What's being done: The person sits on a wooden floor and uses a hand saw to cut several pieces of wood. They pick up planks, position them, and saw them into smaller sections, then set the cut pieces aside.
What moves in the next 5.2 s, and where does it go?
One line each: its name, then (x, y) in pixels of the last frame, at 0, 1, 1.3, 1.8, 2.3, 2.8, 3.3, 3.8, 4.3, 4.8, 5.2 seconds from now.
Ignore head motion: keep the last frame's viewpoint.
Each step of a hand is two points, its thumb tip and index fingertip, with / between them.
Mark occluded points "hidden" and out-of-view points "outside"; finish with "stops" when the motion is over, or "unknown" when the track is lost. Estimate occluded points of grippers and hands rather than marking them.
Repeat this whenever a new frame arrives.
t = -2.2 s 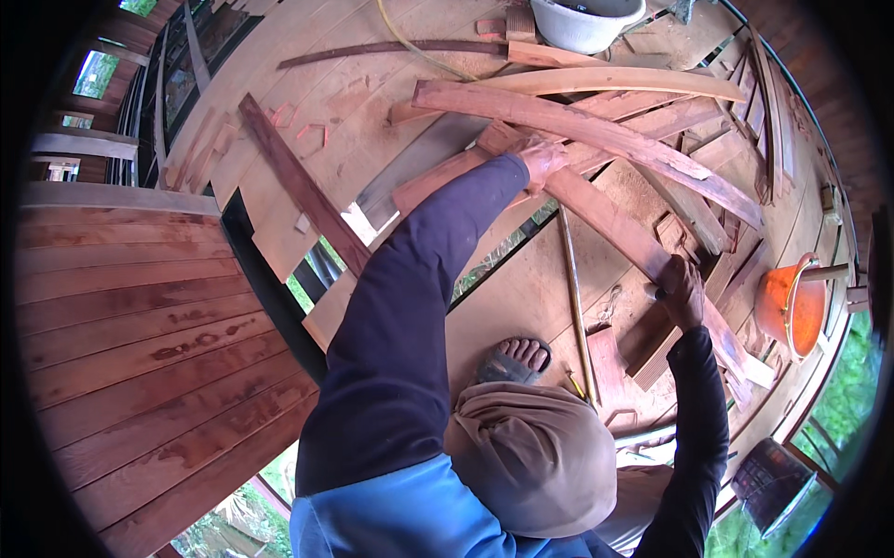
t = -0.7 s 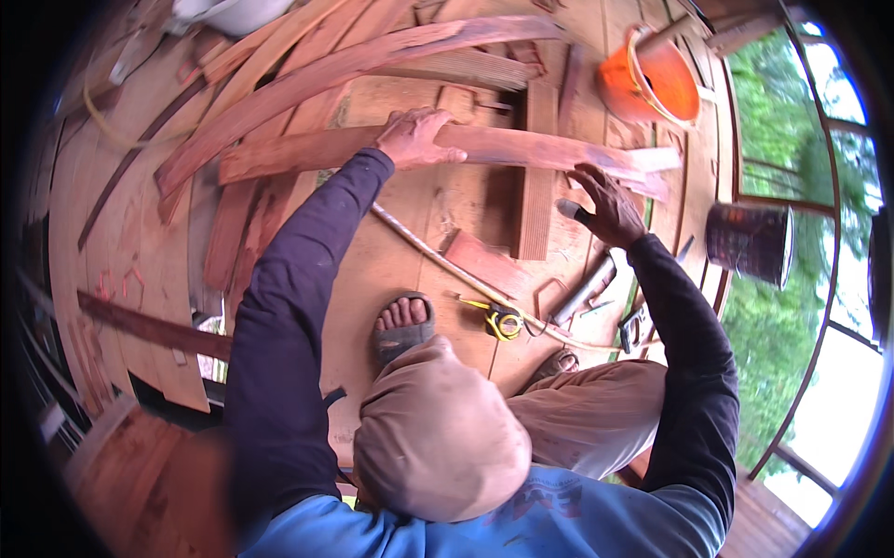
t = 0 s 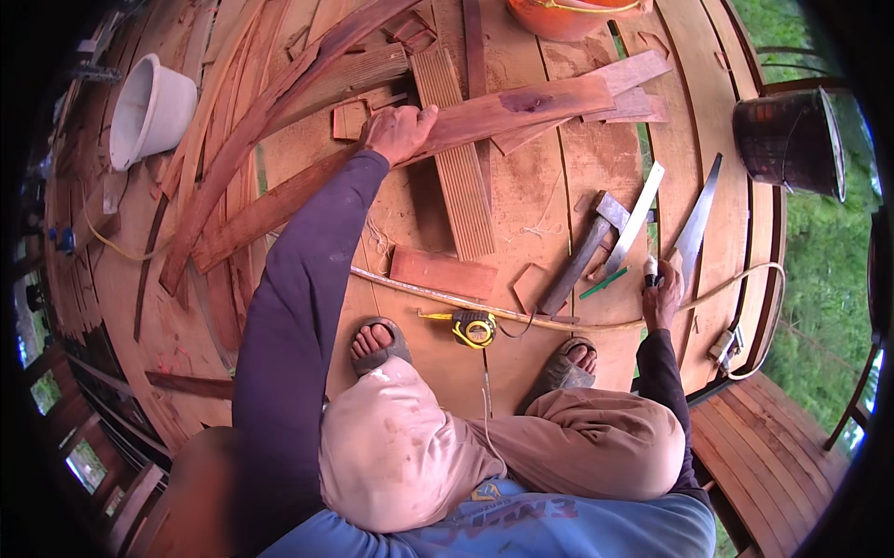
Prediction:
long reddish plank with a dark knot: (384, 145) (415, 143) (424, 135) (413, 136) (401, 144) (392, 139) (394, 139) (387, 142) (368, 151) (360, 156) (348, 163)
hand saw: (691, 232) (704, 246) (693, 266) (560, 174) (553, 159) (624, 251) (653, 302) (626, 311) (616, 287) (618, 298) (595, 280)
left hand: (436, 109)/(412, 124) (454, 114)/(414, 79) (464, 110)/(420, 79) (462, 109)/(417, 75) (463, 107)/(417, 77) (467, 102)/(418, 71) (454, 152)/(428, 108) (457, 146)/(433, 108) (472, 148)/(445, 110) (400, 181)/(382, 128) (333, 201)/(311, 157)
right hand: (651, 268)/(663, 261) (682, 295)/(696, 300) (690, 360)/(703, 348) (583, 314)/(614, 271) (563, 286)/(588, 244) (655, 395)/(668, 343) (669, 479)/(694, 410) (653, 488)/(681, 421) (665, 469)/(684, 403) (661, 467)/(685, 406) (656, 449)/(665, 384)

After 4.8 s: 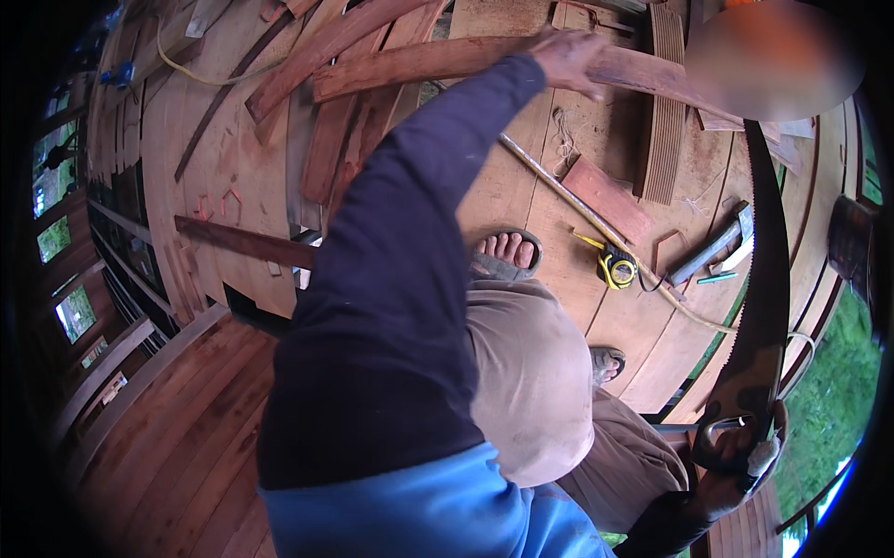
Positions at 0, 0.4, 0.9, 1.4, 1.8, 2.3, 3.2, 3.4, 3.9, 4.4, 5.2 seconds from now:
long reddish plank with a dark knot: (562, 59) (549, 58) (541, 58) (582, 59) (599, 62) (598, 65) (605, 60) (597, 58) (613, 29) (611, 50) (606, 75)
hand saw: (765, 293) (765, 269) (754, 283) (763, 260) (775, 219) (741, 161) (753, 192) (769, 216) (723, 281) (787, 322) (744, 252)
left hand: (595, 100)/(593, 45) (516, 86)/(506, 34) (522, 86)/(511, 33) (661, 74)/(629, 54) (665, 62)/(617, 53) (659, 66)/(611, 54) (661, 65)/(608, 59) (655, 63)/(601, 54) (668, 25)/(609, 24) (662, 47)/(605, 43) (669, 72)/(638, 31)
right hand: (771, 439)/(782, 401) (782, 418)/(788, 372) (775, 424)/(782, 374) (771, 416)/(781, 370) (777, 334)/(790, 297) (742, 250)/(761, 224) (744, 279)/(763, 254) (752, 316)/(772, 294) (715, 381)/(730, 357) (749, 388)/(770, 379) (725, 355)/(746, 332)

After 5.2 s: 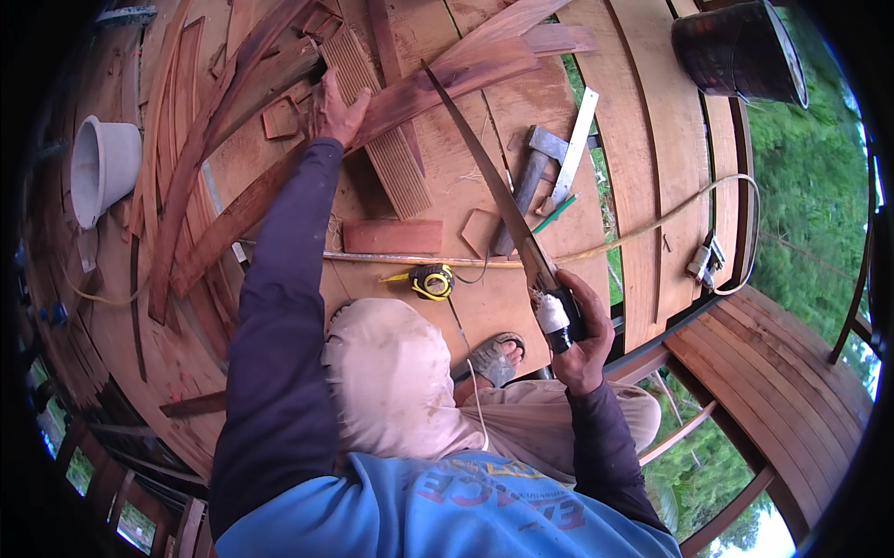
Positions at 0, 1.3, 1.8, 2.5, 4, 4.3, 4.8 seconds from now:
hand saw: (506, 202) (481, 190) (463, 176) (435, 155) (447, 169) stops
left hand: (373, 88)/(338, 69) (404, 127)/(382, 86) (387, 89)/(335, 71) (384, 96)/(343, 70) (382, 96)/(345, 71) (379, 92)/(348, 65) (381, 90)/(347, 61)
right hand: (547, 312)/(564, 272) (528, 313)/(547, 267) (504, 286)/(521, 240) (478, 257)/(491, 205) (505, 264)/(504, 212) (499, 256)/(504, 210) (497, 260)/(499, 212)

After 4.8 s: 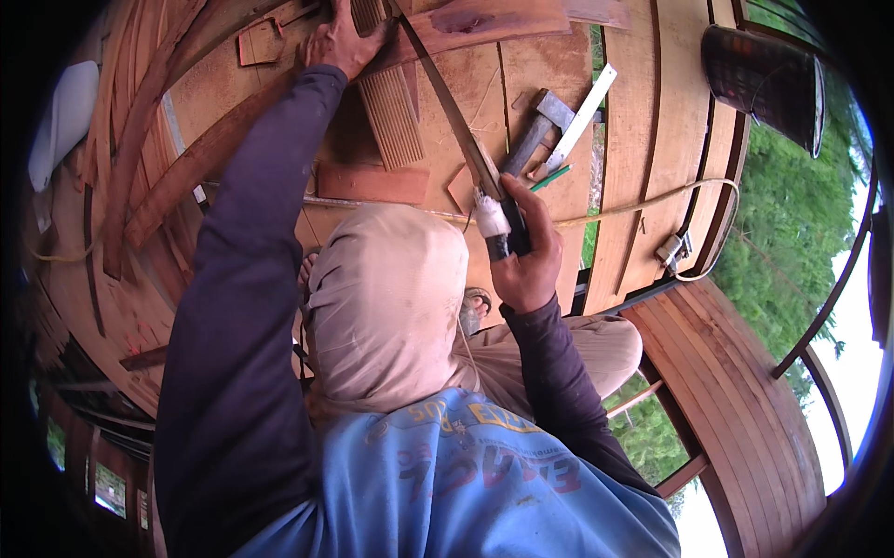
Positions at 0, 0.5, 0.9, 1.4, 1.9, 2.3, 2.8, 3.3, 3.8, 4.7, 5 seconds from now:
long reddish plank with a dark knot: (314, 74) (311, 76) (316, 74) (314, 73) (294, 81) (297, 82) (291, 83) (305, 82) stops
hand saw: (458, 126) (462, 144) (461, 140) (457, 137) (458, 144) (455, 133) (456, 138) (457, 141) (459, 137) (434, 82) (461, 141)
left hand: (388, 19)/outside (384, 23)/outside (384, 23)/outside (390, 19)/outside (332, 97)/(294, 54) (334, 102)/(302, 58) (343, 81)/(303, 54) (346, 27)/(330, 49) (340, 32)/(331, 54) stops
right hand: (497, 232)/(510, 185) (501, 249)/(519, 208) (499, 247)/(516, 205) (493, 257)/(511, 223) (488, 252)/(507, 221) (486, 253)/(508, 220) (486, 256)/(505, 221) (490, 259)/(510, 221) (498, 262)/(516, 221) (477, 191)/(491, 144) (501, 258)/(519, 216)

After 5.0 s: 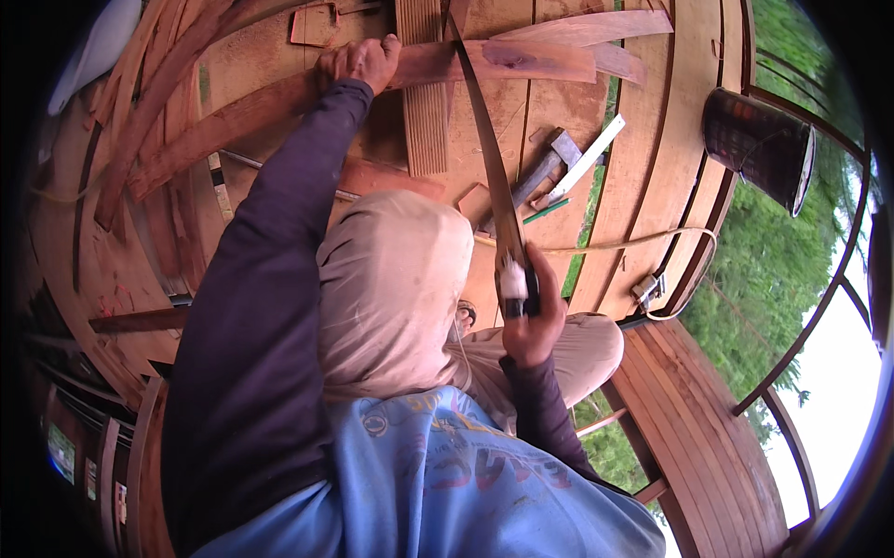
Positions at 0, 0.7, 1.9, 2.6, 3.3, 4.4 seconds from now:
hand saw: (493, 165) (478, 129) (488, 154) (494, 194) (484, 134) (490, 185)
right hand: (510, 273)/(532, 239) (502, 238)/(518, 196) (505, 254)/(521, 214) (509, 288)/(527, 254) (496, 219)/(514, 181) (500, 285)/(522, 254)

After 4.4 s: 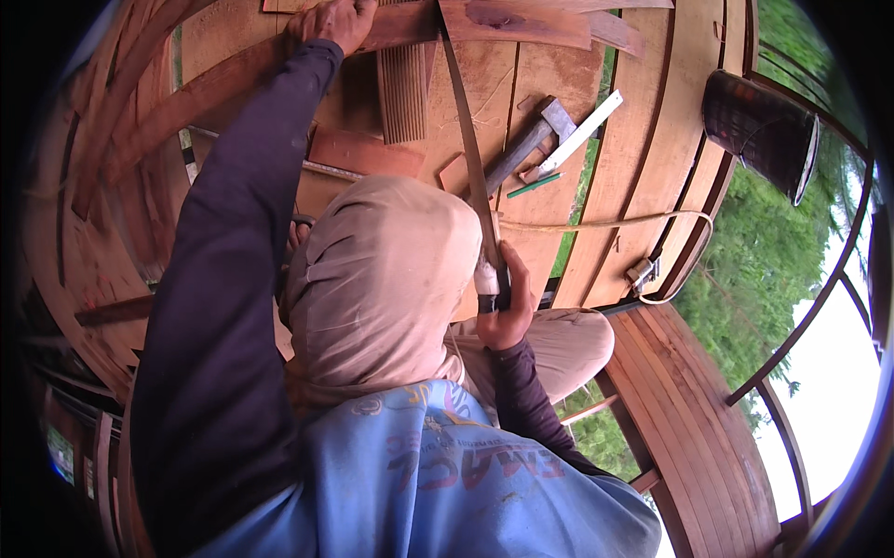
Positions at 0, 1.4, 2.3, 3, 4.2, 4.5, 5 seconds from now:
hand saw: (471, 151) (469, 151) (465, 130) (465, 99) (466, 136) (458, 71) (457, 75)
right hand: (482, 262)/(507, 227) (476, 259)/(504, 226) (475, 245)/(499, 211) (471, 185)/(495, 151) (467, 247)/(500, 213) (456, 135)/(481, 103) (462, 150)/(488, 111)

